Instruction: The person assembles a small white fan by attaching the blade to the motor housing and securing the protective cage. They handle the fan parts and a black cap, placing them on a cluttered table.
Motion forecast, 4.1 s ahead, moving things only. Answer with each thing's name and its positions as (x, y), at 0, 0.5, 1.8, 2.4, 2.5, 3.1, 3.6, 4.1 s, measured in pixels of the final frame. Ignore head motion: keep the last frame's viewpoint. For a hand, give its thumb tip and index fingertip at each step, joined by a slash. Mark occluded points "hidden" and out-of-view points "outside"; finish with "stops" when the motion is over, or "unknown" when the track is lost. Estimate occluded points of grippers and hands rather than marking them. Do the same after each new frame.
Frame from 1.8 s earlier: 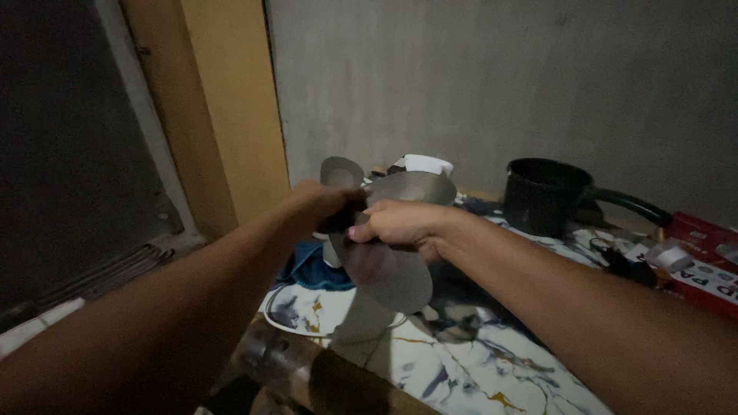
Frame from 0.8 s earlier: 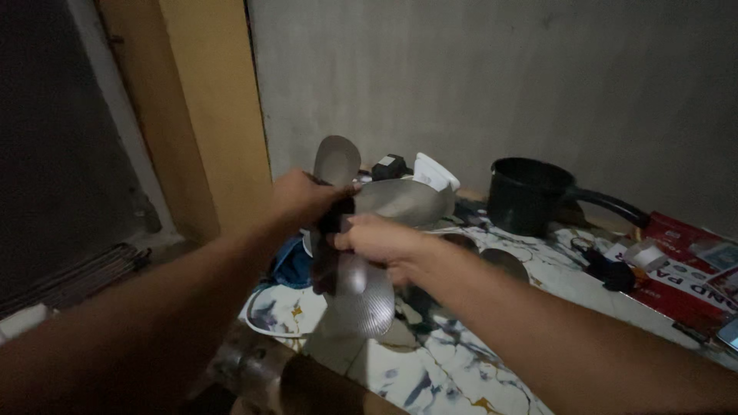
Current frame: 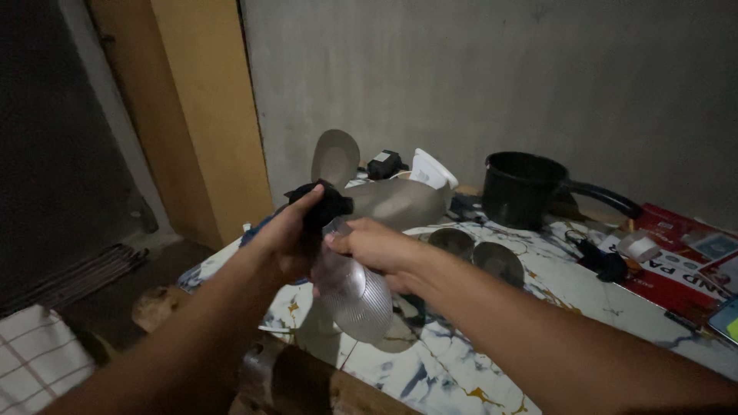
small white clip fan: (363, 204) (365, 197) (370, 205) (375, 209) (379, 209) (371, 214) (371, 202) (375, 201)
translucent gray fan blade: (355, 293) (361, 278) (358, 301) (361, 307) (338, 308) (277, 308) (267, 245) (257, 183)
left hand: (321, 185)/(351, 211) (332, 188)/(349, 211) (337, 190)/(345, 208) (342, 191)/(356, 206) (346, 195)/(364, 215) (327, 216)/(317, 233) (331, 235)/(314, 210) (316, 225)/(320, 179)
right hand: (326, 235)/(319, 251) (334, 221)/(328, 232) (340, 239)/(339, 255) (332, 247)/(333, 254) (347, 247)/(365, 267) (326, 241)/(319, 215) (323, 200)/(326, 186) (346, 214)/(334, 182)

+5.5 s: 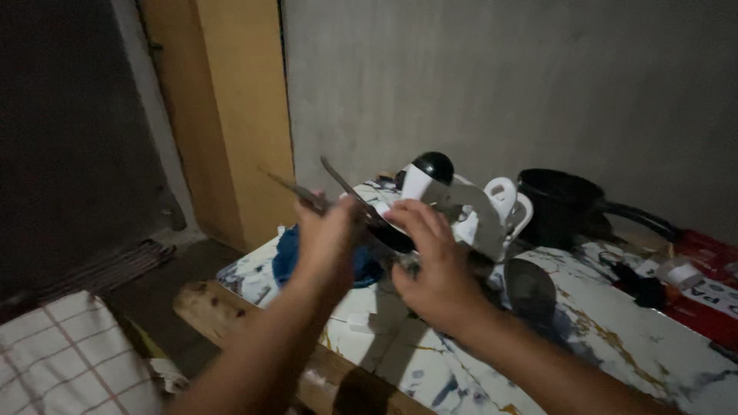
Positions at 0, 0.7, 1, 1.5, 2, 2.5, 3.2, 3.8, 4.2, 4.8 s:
small white clip fan: (429, 198) (435, 243) (420, 221) (414, 224) (431, 212) (431, 218) (425, 205) stops
translucent gray fan blade: hidden (352, 313) (356, 323) (350, 306) (400, 305) (421, 319) (395, 302) (404, 293) (403, 299) (401, 300)
left hand: (350, 198)/(322, 185) (350, 263)/(342, 263) (379, 312)/(369, 337) (379, 261)/(374, 280) (416, 256)/(413, 281) (431, 272)/(431, 293) (416, 260)/(414, 280) (416, 254)/(420, 276) (420, 260)/(424, 279) (411, 261)/(419, 276)
right hand: (398, 269)/(387, 217) (400, 265)/(406, 263) (401, 248)/(399, 252) (395, 261)/(391, 249) (396, 225)/(408, 235) (399, 237)/(410, 248) (393, 219)/(397, 227) (397, 213)/(402, 223) (395, 215)/(398, 224) (394, 218)/(401, 226)

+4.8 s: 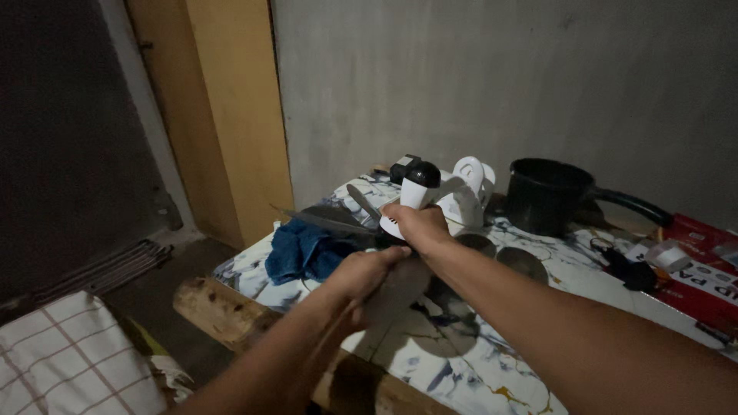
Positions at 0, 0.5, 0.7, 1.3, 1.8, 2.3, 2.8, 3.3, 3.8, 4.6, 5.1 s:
translucent gray fan blade: (394, 289) (397, 291) (400, 293) (405, 293) (406, 292) (406, 292) (394, 278) (404, 284) (400, 290) (411, 275) (408, 292)
left hand: (403, 251)/(411, 265) (406, 248)/(414, 262) (409, 258)/(414, 271) (409, 253)/(417, 268) (407, 257)/(416, 271) (407, 258)/(417, 268) (402, 236)/(420, 262) (413, 247)/(428, 269) (420, 252)/(423, 282) (425, 238)/(436, 263) (422, 256)/(412, 275)

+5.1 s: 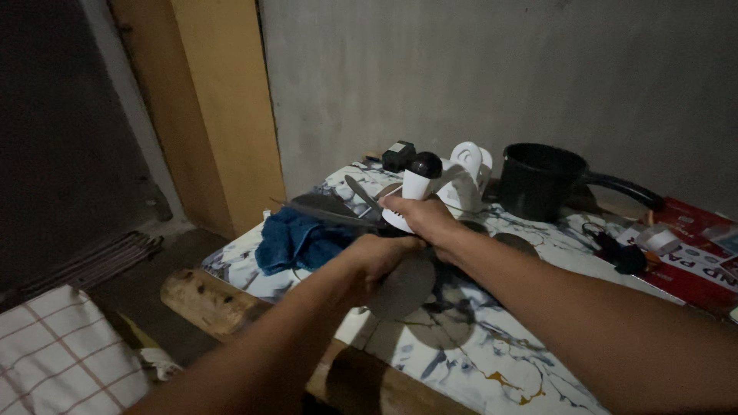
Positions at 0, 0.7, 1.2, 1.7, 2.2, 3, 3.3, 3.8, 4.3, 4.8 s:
small white clip fan: (420, 184) (422, 178) (414, 181) (409, 184) (411, 185) (415, 186) (421, 185) (425, 188) (429, 201) (449, 203)
translucent gray fan blade: (402, 282) (400, 272) (404, 278) (408, 279) (406, 283) (389, 292) (399, 280) (406, 279) (403, 274) (409, 262)
left hand: (416, 245)/(406, 265) (419, 235)/(414, 254) (415, 239)/(412, 260) (423, 235)/(433, 252) (416, 243)/(420, 256) (406, 236)/(401, 259) (413, 227)/(403, 250) (420, 231)/(412, 245) (391, 211)/(397, 232) (381, 204)/(383, 219)
right hand: (383, 201)/(390, 212) (389, 191)/(393, 198) (384, 197)/(390, 202) (382, 203)/(399, 204) (386, 201)/(397, 202) (400, 197)/(412, 203) (402, 197)/(416, 202) (403, 199)/(419, 203) (398, 214)/(417, 212) (445, 206)/(452, 208)

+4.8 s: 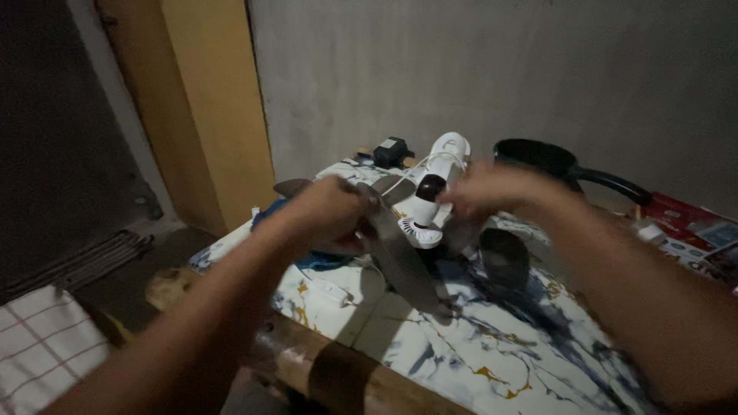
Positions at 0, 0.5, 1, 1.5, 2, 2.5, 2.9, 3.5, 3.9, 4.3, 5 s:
small white clip fan: (427, 204) (427, 204) (427, 204) (427, 204) (428, 198) (425, 182) (367, 89) (323, 77) (323, 75) (336, 69) (411, 123)
translucent gray fan blade: (399, 256) (419, 231) (419, 253) (440, 256) (519, 171) (518, 192) (476, 178) (463, 230) stops
left hand: (371, 199)/(373, 214) (388, 156)/(387, 171) (393, 147)/(405, 190) (412, 176)/(411, 200) (434, 168)/(406, 162) (436, 179)/(424, 163) (378, 79)/(364, 64) (333, 63)/(313, 34) (334, 59)/(310, 31) (344, 48)/(318, 17) (438, 146)/(410, 99)
right hand: (435, 200)/(442, 202) (396, 166)/(394, 183) (421, 176)/(408, 190) (426, 187)/(415, 199) (553, 124)/(535, 126) (542, 146)/(530, 142) (480, 160)/(483, 150) (430, 242)/(434, 227) (429, 240)/(442, 227) (414, 232)/(432, 216) (414, 83)/(404, 106)

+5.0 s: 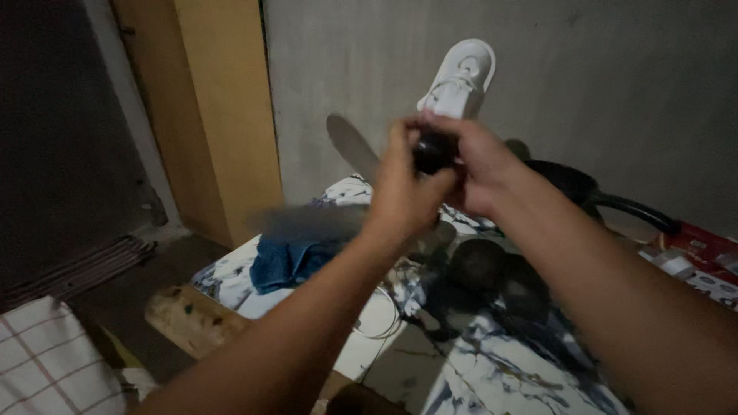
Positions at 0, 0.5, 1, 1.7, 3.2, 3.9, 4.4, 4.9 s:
small white clip fan: (438, 156) (492, 166) (453, 203) (433, 139) (298, 267) stops
translucent gray fan blade: hidden hidden (333, 232) (271, 127) (359, 178) (358, 198) (436, 188) (462, 215)
left hand: (457, 172)/(427, 122) (309, 180)/(303, 185) (321, 223)/(312, 227) (278, 103)/(283, 117) (359, 150)/(360, 162) (368, 165)/(359, 148) (425, 204)/(419, 199) (401, 215)/(387, 223)
right hand: (432, 105)/(419, 128) (478, 117)/(473, 139) (433, 161)/(434, 178) (404, 96)/(408, 112) (401, 169)/(381, 189) (373, 195)/(352, 180) (439, 181)/(427, 174) (462, 208)/(482, 198)

